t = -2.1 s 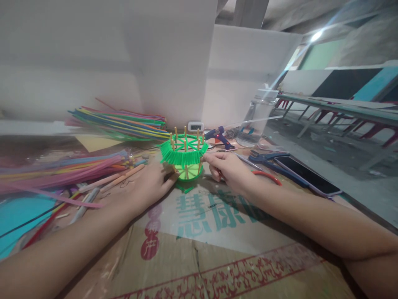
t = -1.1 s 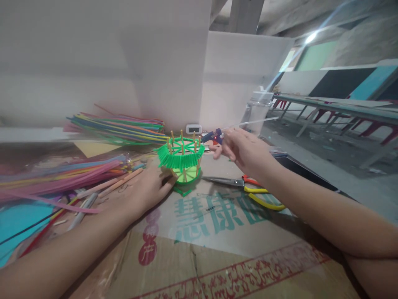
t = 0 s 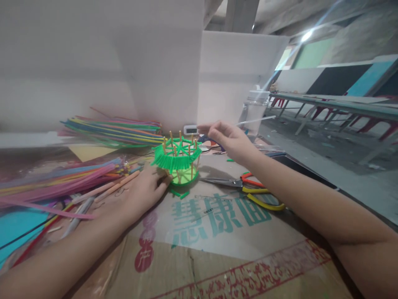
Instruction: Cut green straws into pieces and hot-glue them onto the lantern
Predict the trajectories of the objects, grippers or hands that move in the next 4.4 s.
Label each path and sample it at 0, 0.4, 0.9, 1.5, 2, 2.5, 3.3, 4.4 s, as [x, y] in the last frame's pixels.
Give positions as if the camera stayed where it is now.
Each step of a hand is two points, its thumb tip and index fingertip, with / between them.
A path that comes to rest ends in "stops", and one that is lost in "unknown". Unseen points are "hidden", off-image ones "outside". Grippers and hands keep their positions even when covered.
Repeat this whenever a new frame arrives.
blue hot glue gun: [210, 137] [210, 137] [210, 137] [210, 137] [210, 137] [210, 137] [211, 137] [234, 145]
right hand: [209, 131]/[211, 139] [211, 138]/[215, 142] [201, 145]/[193, 139] [212, 121]/[211, 127] [214, 144]/[214, 149] [229, 145]/[225, 141] [215, 146]/[218, 143] [226, 157]/[225, 159]

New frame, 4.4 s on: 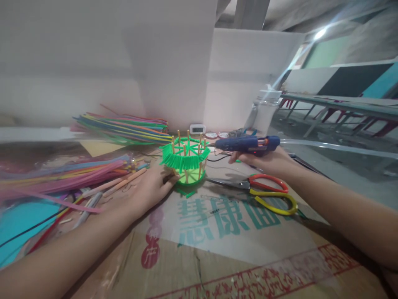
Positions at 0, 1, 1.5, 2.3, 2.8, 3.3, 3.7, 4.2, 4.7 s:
blue hot glue gun: [250, 145] [241, 157] [240, 157] [241, 158] [240, 158] [242, 156] [242, 157] [240, 159] [229, 131]
right hand: [235, 158]/[233, 160] [224, 166]/[217, 150] [224, 165]/[218, 150] [226, 168]/[218, 149] [226, 167]/[219, 149] [225, 165]/[220, 150] [226, 169]/[218, 150] [230, 170]/[220, 152] [224, 138]/[226, 137]

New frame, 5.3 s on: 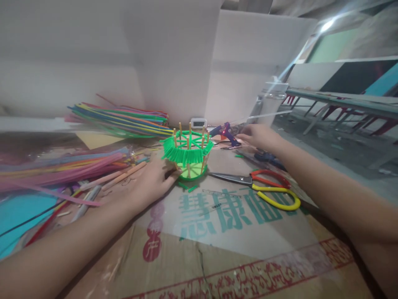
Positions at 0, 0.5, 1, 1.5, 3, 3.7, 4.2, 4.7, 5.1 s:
short green straw piece: [192, 189] [192, 190] [215, 161] [210, 151] [208, 153] [207, 152] hidden hidden hidden
left hand: [180, 170]/[176, 176] [180, 171]/[177, 177] [180, 171]/[175, 177] [180, 172]/[175, 178] [180, 172]/[176, 177] [180, 172]/[175, 178] [180, 172]/[175, 177] [177, 171]/[173, 174] [197, 187]/[196, 183]
right hand: [236, 136]/[240, 138] [199, 188]/[199, 189] [215, 164]/[217, 167] [207, 155]/[212, 165] [203, 158]/[209, 167] [203, 158]/[209, 167] [210, 152]/[217, 169] [221, 171]/[223, 169] [224, 177]/[224, 176]

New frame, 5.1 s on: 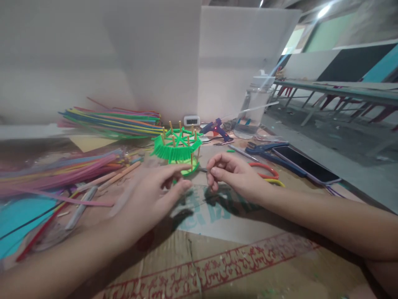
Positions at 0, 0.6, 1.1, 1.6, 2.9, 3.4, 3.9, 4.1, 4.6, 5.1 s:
green straw lantern with wooden sticks: [178, 150] [178, 150] [178, 150] [178, 150] [178, 150] [178, 150] [179, 154] [179, 153] [181, 153] [185, 156]
left hand: [185, 181]/[185, 178] [196, 188]/[196, 196] [191, 181]/[193, 186] [189, 198]/[191, 201] [197, 194]/[199, 199] [150, 152]/[156, 149] [145, 148]/[154, 147] [153, 156]/[160, 150] [169, 165]/[167, 171] [172, 170]/[171, 171]
right hand: [209, 171]/[210, 170] [203, 188]/[197, 186] [206, 183]/[200, 178] [202, 194]/[197, 189] [202, 200]/[187, 194] [210, 174]/[216, 182] [212, 177]/[204, 178] [209, 178]/[207, 180] [232, 200]/[225, 205] [210, 165]/[202, 162]

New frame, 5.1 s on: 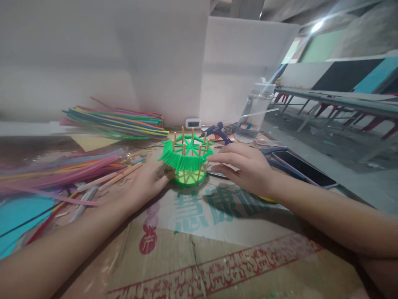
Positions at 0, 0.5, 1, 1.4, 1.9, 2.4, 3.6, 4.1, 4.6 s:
green straw lantern with wooden sticks: [187, 159] [187, 159] [177, 151] [177, 152] [183, 155] stops
blue hot glue gun: [218, 131] [218, 131] [218, 131] [218, 131] [218, 131] [218, 131] [218, 131] [213, 130] [234, 124]
left hand: [175, 172]/[173, 173] [175, 172]/[175, 173] [169, 164]/[168, 169] [171, 166]/[170, 168] stops
right hand: [214, 167]/[207, 164] [207, 163]/[202, 164] [213, 172]/[214, 165] [220, 169]/[222, 169] [206, 158]/[201, 156] [203, 157]/[197, 157] [229, 138]/[227, 131] [214, 139]/[216, 137] [230, 134]/[229, 135]

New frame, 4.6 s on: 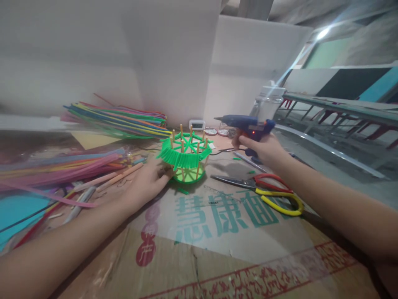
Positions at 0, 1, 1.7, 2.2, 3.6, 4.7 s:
green straw lantern with wooden sticks: [185, 156] [185, 158] [185, 158] [184, 158] [184, 157] [178, 153]
blue hot glue gun: [249, 128] [252, 158] [253, 159] [253, 159] [252, 161] [228, 129]
right hand: [237, 138]/[235, 139] [230, 169]/[239, 171] [226, 171]/[218, 149] [226, 171]/[217, 148] [229, 174]/[221, 157] [222, 139]/[224, 137]

